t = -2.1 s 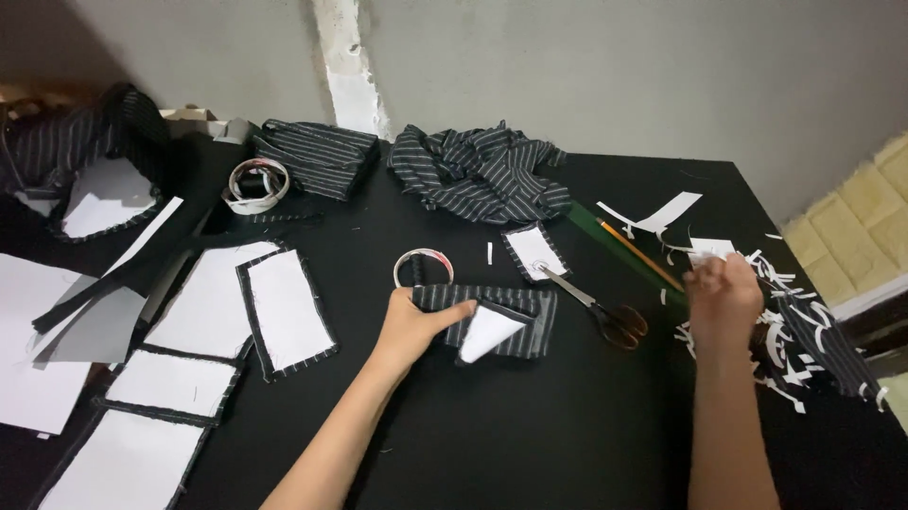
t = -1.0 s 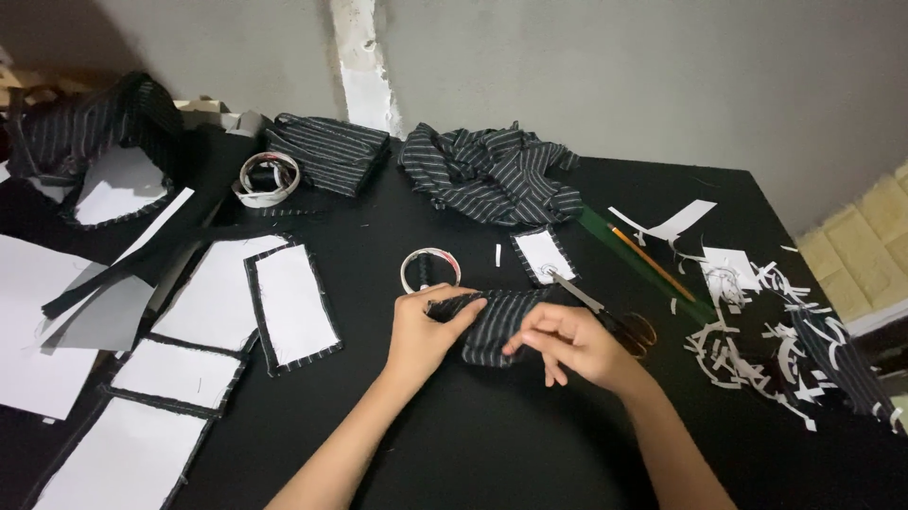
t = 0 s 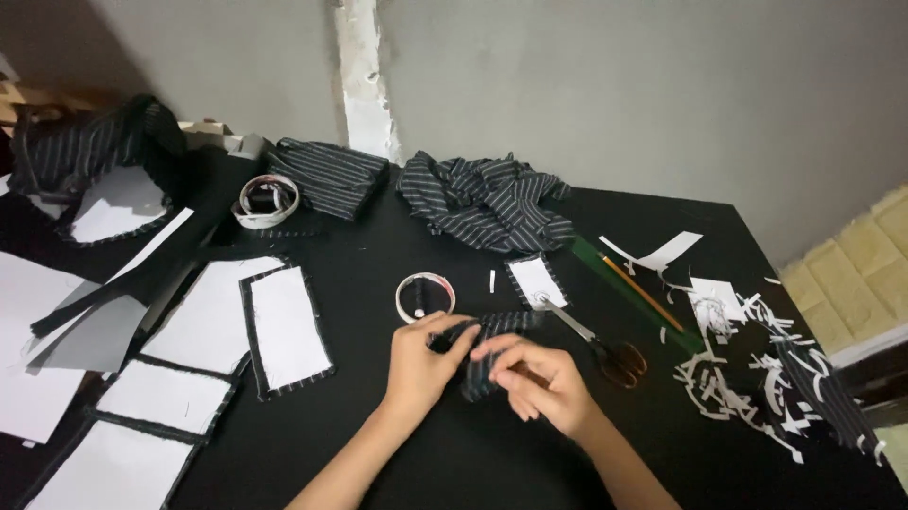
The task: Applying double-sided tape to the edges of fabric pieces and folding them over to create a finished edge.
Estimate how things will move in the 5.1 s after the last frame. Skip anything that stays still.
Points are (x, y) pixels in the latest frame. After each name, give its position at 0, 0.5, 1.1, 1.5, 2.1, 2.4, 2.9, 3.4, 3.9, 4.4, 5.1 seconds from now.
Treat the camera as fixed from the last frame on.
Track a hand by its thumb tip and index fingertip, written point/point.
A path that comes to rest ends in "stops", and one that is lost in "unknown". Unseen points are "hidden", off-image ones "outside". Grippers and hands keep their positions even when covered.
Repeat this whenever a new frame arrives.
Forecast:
pinstriped fabric piece with white backing: (482, 344) (487, 342) (503, 372) (507, 376) (511, 382) (517, 388) (520, 392) (515, 395) (514, 388) (516, 393) (517, 384)
sewing needle with thread: (487, 373) (670, 289) hidden hidden hidden hidden hidden hidden hidden hidden hidden
left hand: (476, 328)/(477, 323) (463, 316)/(449, 326) (485, 341)/(480, 336) (489, 341)/(483, 337) (496, 345)/(490, 334) (499, 345)/(493, 332) (502, 353)/(495, 345) (503, 357)/(496, 348) (499, 349)/(492, 336) (508, 353)/(499, 342) (506, 345)/(493, 335)
right hand: (501, 374)/(492, 380) (686, 285)/(678, 287) (531, 334)/(527, 326) (521, 352)/(513, 343) (511, 353)/(506, 344) (519, 345)/(507, 343) (515, 349)/(505, 347) (517, 353)/(508, 352) (521, 353)/(512, 340) (517, 352)/(512, 351) (525, 359)/(515, 345)

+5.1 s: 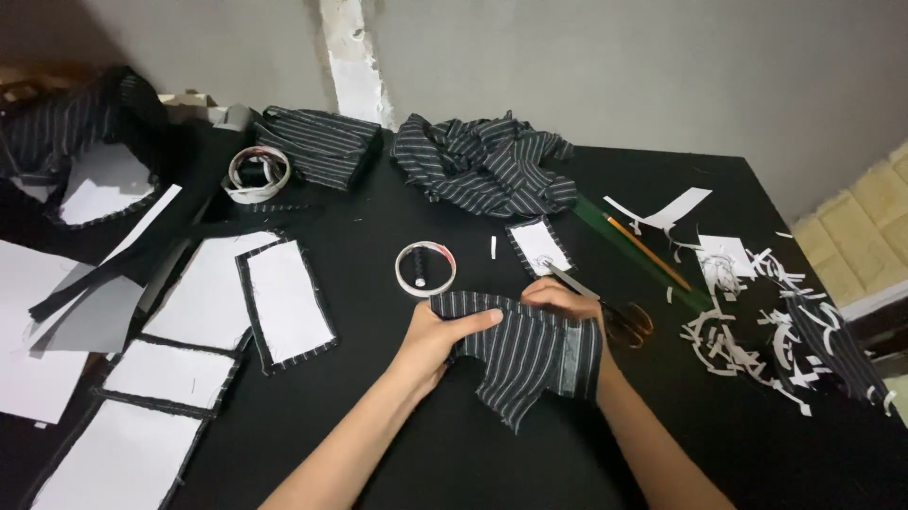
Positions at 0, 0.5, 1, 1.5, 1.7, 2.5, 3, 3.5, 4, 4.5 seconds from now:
pinstriped fabric piece with white backing: (522, 351) (498, 311) (498, 314) (468, 278) (500, 306) (505, 309) (513, 296) (504, 291) stops
sewing needle with thread: hidden (591, 249) (560, 271) (527, 293) (510, 304) (503, 299) (519, 311) (509, 318) (544, 277) hidden
left hand: (510, 312)/(496, 303) (487, 293)/(468, 289) (477, 293)/(464, 289) (443, 267)/(428, 267) (491, 292)/(478, 286) (494, 305)/(495, 297) (505, 326)/(513, 315) (490, 317)/(502, 307) (498, 326)/(510, 315) (487, 337)/(513, 325)
right hand: (530, 325)/(519, 312) (595, 259)/(590, 253) (530, 302)/(530, 316) (613, 261)/(608, 254) (510, 305)/(507, 293) (513, 312)/(508, 295) (528, 310)/(519, 313) (513, 315)/(513, 326) (548, 287)/(547, 277) (750, 258)/(740, 256)

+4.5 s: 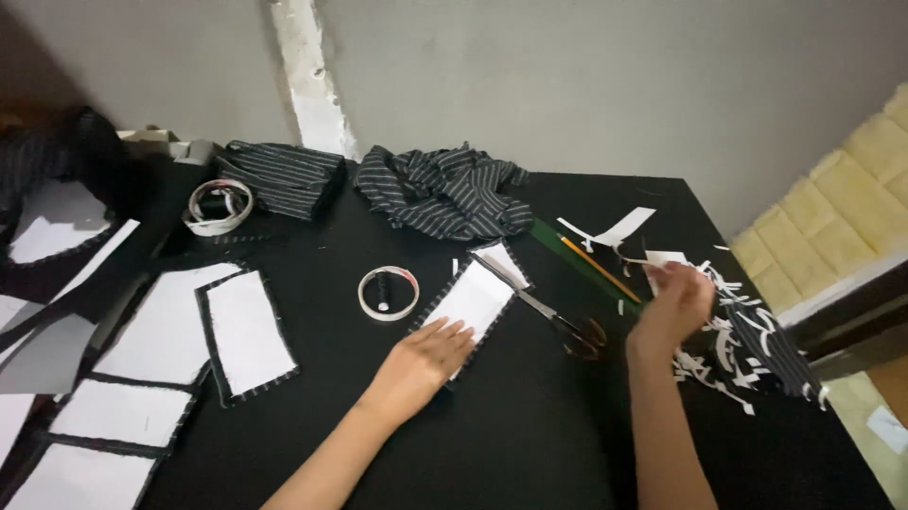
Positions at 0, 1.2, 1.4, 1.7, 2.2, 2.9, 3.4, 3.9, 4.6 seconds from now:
pinstriped fabric piece with white backing: (468, 309) (483, 311) (485, 311) (490, 312) (490, 319) (490, 314) (489, 312) (476, 322) (476, 322)
scissors: (556, 319) (556, 319) (556, 319) (556, 319) (616, 354) (551, 363) (542, 363) (589, 318) (558, 316)
left hand: (450, 356)/(474, 342) (489, 339)/(481, 308) (491, 338)/(493, 326) (481, 333)/(474, 332) (469, 320)/(469, 326) (467, 323)/(468, 327) (465, 322)/(467, 327) (435, 291)/(442, 298) (454, 293)/(460, 299)
right hand: (685, 269)/(676, 267) (854, 386)/(847, 385) outside (612, 337)/(602, 332) (620, 378)/(637, 366) (566, 390)/(581, 372) (562, 384)/(571, 374) (603, 344)/(613, 327) (464, 324)/(464, 311)

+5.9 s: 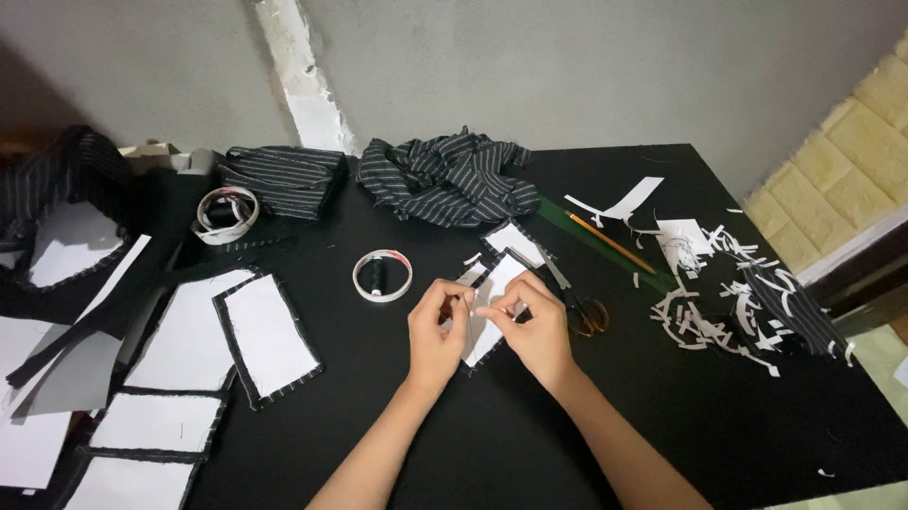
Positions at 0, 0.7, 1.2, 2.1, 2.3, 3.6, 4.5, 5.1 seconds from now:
pinstriped fabric piece with white backing: (490, 305) (490, 305) (490, 305) (501, 296) (493, 297) (490, 286) (491, 303) (485, 288)
sewing needle with thread: (472, 303) (461, 306) (301, 264) hidden hidden hidden hidden hidden
left hand: (467, 292)/(472, 301) (445, 290)/(456, 299) (323, 266)/(328, 261) (513, 322)/(503, 299) (504, 337)/(476, 280) (454, 287)/(462, 275) (480, 297)/(485, 305) (442, 266)/(478, 293)
right hand: (478, 308)/(494, 311) (478, 315)/(487, 321) (555, 264)/(556, 254) (564, 269)/(550, 267) (724, 263)/(719, 256) (531, 287)/(546, 305) (489, 312)/(507, 331) (456, 344)/(495, 356)

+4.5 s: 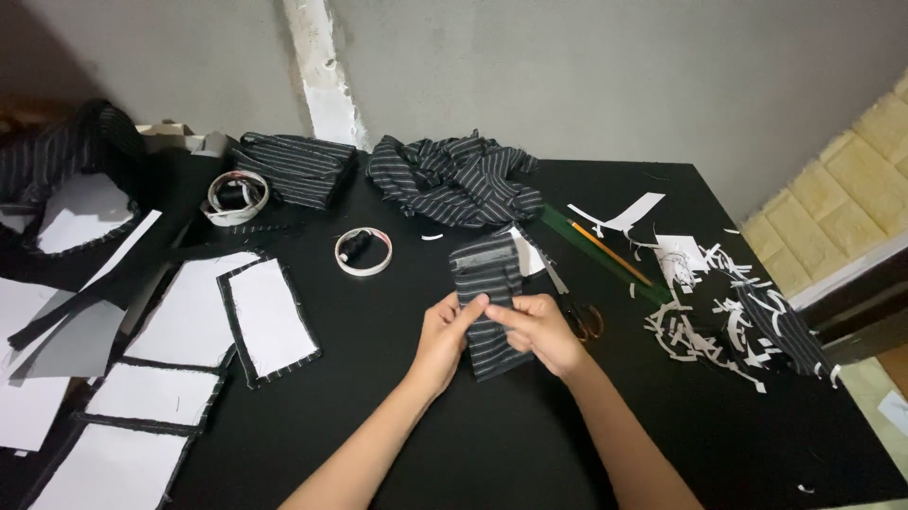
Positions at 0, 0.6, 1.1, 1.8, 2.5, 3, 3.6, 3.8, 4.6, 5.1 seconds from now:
pinstriped fabric piece with white backing: (491, 302) (487, 285) (476, 275) (487, 291) (492, 291) (451, 270) (463, 294) (472, 294) (464, 313) (495, 304)
left hand: (482, 295)/(486, 303) (449, 260)/(481, 289) (452, 284)/(453, 275) (485, 296)/(461, 321) (480, 288)/(468, 316) (420, 261)/(429, 270) (426, 265)/(463, 259) (420, 262)/(455, 262) (414, 259)/(460, 252) (449, 274)/(473, 247)
right hand: (488, 310)/(505, 330) (455, 337)/(493, 352) (519, 276)/(519, 291) (497, 292)/(513, 314) (502, 296)/(515, 317) (545, 283)/(577, 246) (489, 289)/(513, 331) (513, 275)/(511, 290) (492, 316)/(482, 299) (535, 292)/(512, 281)

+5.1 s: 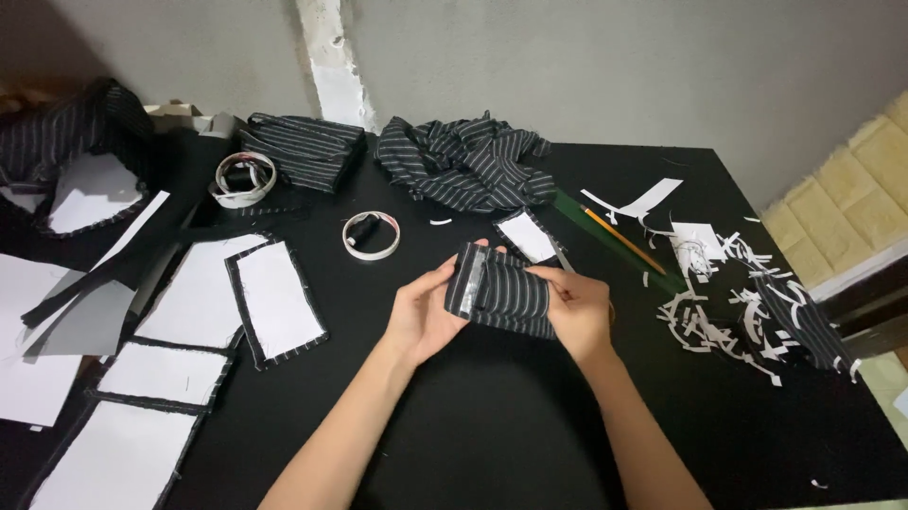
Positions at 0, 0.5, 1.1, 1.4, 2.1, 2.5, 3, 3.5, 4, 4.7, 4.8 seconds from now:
pinstriped fabric piece with white backing: (506, 293) (504, 326) (502, 302) (496, 301) (494, 284) (497, 279) (497, 276) (500, 299) stops
left hand: (460, 262)/(485, 234) (478, 288)/(494, 282) (476, 297)/(478, 293) (471, 296)/(471, 300) (452, 285)/(458, 291) (481, 280)/(483, 280) (468, 271)/(471, 264) (478, 286)/(493, 272) (494, 287)/(499, 277) stops
right hand: (548, 282)/(525, 270) (537, 289)/(516, 282) (538, 290)/(526, 282) (530, 301)/(521, 292) (542, 274)/(539, 254) (510, 284)/(522, 300) (534, 278)/(536, 261) (536, 290)/(522, 280) (538, 297)/(517, 285) (536, 296)/(524, 284) (531, 286)/(534, 282)

